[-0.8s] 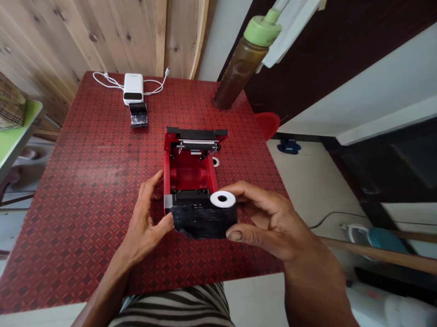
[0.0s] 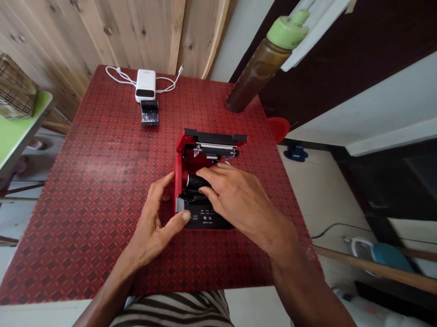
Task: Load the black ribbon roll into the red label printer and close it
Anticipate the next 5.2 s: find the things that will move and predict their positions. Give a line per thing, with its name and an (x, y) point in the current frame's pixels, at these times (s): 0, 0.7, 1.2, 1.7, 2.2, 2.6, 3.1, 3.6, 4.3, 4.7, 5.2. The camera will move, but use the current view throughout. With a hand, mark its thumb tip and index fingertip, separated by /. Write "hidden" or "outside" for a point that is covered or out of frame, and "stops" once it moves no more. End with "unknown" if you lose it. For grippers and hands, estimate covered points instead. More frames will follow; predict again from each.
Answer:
left hand: (190, 209)/(178, 173) (187, 206)/(177, 173) (182, 196)/(178, 176) (180, 194)/(177, 176) (180, 194)/(176, 177) (180, 195)/(177, 178) (182, 152)/(179, 132) (191, 179)/(182, 167) (186, 184)/(178, 165) (181, 201)/(175, 177) (183, 196)/(178, 177)
right hand: (204, 185)/(197, 186) (202, 177)/(196, 178) (198, 190)/(199, 207) (201, 191)/(203, 203) (215, 190)/(207, 208) (207, 189)/(209, 203) (221, 205)/(206, 213) (221, 211)/(210, 210) (219, 212)/(208, 204) (239, 222)/(242, 203) (239, 223)/(228, 205)

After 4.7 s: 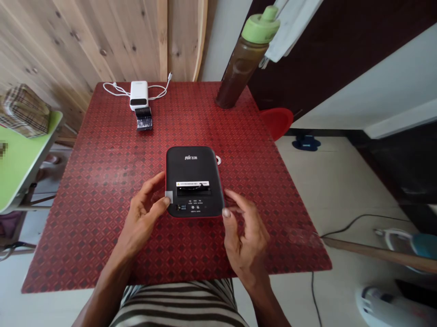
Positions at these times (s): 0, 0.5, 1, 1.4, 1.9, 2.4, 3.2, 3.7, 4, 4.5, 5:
black ribbon roll with white core: hidden hidden (190, 177) (187, 175) (184, 175) (236, 172) (225, 208) (227, 209) (227, 209) (227, 209) hidden
black ribbon roll with white core: (218, 160) (218, 160) (218, 160) (218, 160) (218, 160) (218, 160) (218, 160) (217, 161) (238, 161) (234, 176) (216, 173)
right hand: (227, 210)/(227, 191) (226, 211)/(217, 195) (229, 204)/(226, 188) (197, 173)/(188, 180) (188, 171)/(183, 174) (230, 175)/(233, 166) (224, 219)/(221, 199) (212, 171)/(211, 158) (230, 166)/(233, 158) (241, 177)/(221, 173) (205, 193)/(213, 169)

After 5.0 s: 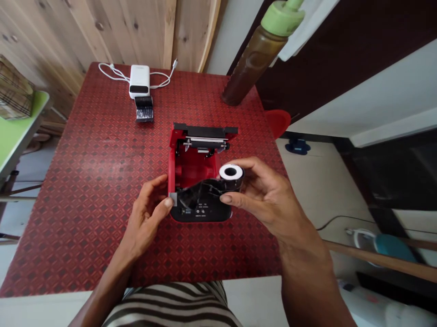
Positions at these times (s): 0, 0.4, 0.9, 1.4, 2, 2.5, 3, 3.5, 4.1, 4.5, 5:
black ribbon roll with white core: (230, 179) (260, 159) (206, 183) (191, 180) (190, 171) (189, 169) (194, 170) (197, 170) hidden hidden hidden
left hand: (173, 194)/(170, 178) (173, 195)/(171, 178) (173, 195)/(171, 178) (173, 195)/(171, 178) (173, 195)/(171, 178) (173, 195)/(170, 179) (172, 175)/(171, 167) (170, 147)/(167, 130) (181, 176)/(171, 155) (179, 177)/(175, 156) (176, 192)/(170, 166)
right hand: (213, 199)/(223, 172) (248, 173)/(254, 144) (209, 192)/(205, 179) (198, 182)/(192, 187) (198, 170)/(190, 172) (197, 183)/(186, 180) (201, 183)/(194, 197) (212, 186)/(203, 197) (216, 204)/(207, 201) (207, 199)/(203, 192) (225, 206)/(234, 184)

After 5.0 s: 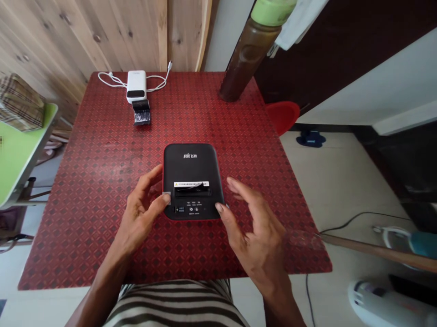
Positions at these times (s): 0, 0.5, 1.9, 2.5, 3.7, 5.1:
black ribbon roll with white core: hidden hidden hidden hidden (227, 210) (228, 201)
black ribbon roll with white core: hidden hidden (182, 170) (180, 169) (218, 165) (220, 163)
right hand: (219, 203)/(225, 181) (221, 208)/(220, 189) (188, 169)/(180, 171) (189, 170)/(181, 171) (213, 170)/(212, 165) (219, 206)/(220, 201)

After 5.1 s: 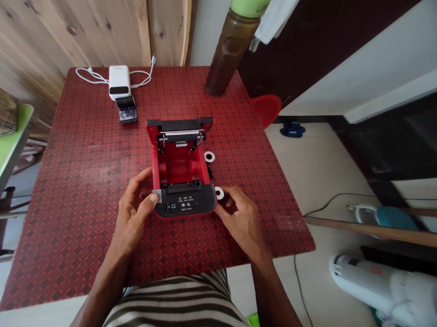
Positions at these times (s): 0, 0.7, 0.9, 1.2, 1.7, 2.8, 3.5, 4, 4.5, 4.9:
black ribbon roll with white core: (218, 194) (194, 186) (182, 168) (177, 171) (191, 174) (179, 174) (176, 174) stops
left hand: (157, 190)/(153, 170) (158, 190)/(154, 171) (157, 190)/(155, 172) (157, 189)/(156, 172) (159, 190)/(156, 172) (158, 190)/(156, 172) (158, 189)/(156, 172) (158, 190)/(156, 172) (154, 188)/(156, 172) (142, 126)/(148, 119)
right hand: (211, 200)/(211, 196) (199, 200)/(188, 182) (186, 173)/(173, 167) (182, 173)/(175, 177) (198, 182)/(186, 170) (184, 171)/(177, 173) (186, 170)/(177, 175) (183, 168)/(175, 174) (179, 184)/(171, 193) (184, 177)/(176, 191)

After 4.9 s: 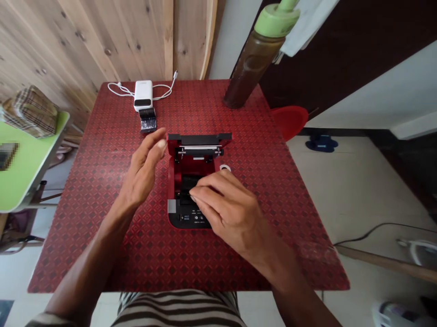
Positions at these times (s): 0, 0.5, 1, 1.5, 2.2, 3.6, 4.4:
left hand: (164, 139)/(169, 131) (182, 176)/(172, 149) (182, 189)/(174, 164) (176, 200)/(170, 174) (174, 204)/(171, 175) stops
right hand: (199, 190)/(191, 203) (207, 209)/(199, 205) (204, 205)/(195, 203) (220, 213)/(225, 194) (225, 216)/(223, 195) (196, 184)/(185, 187) (195, 178)/(187, 179)

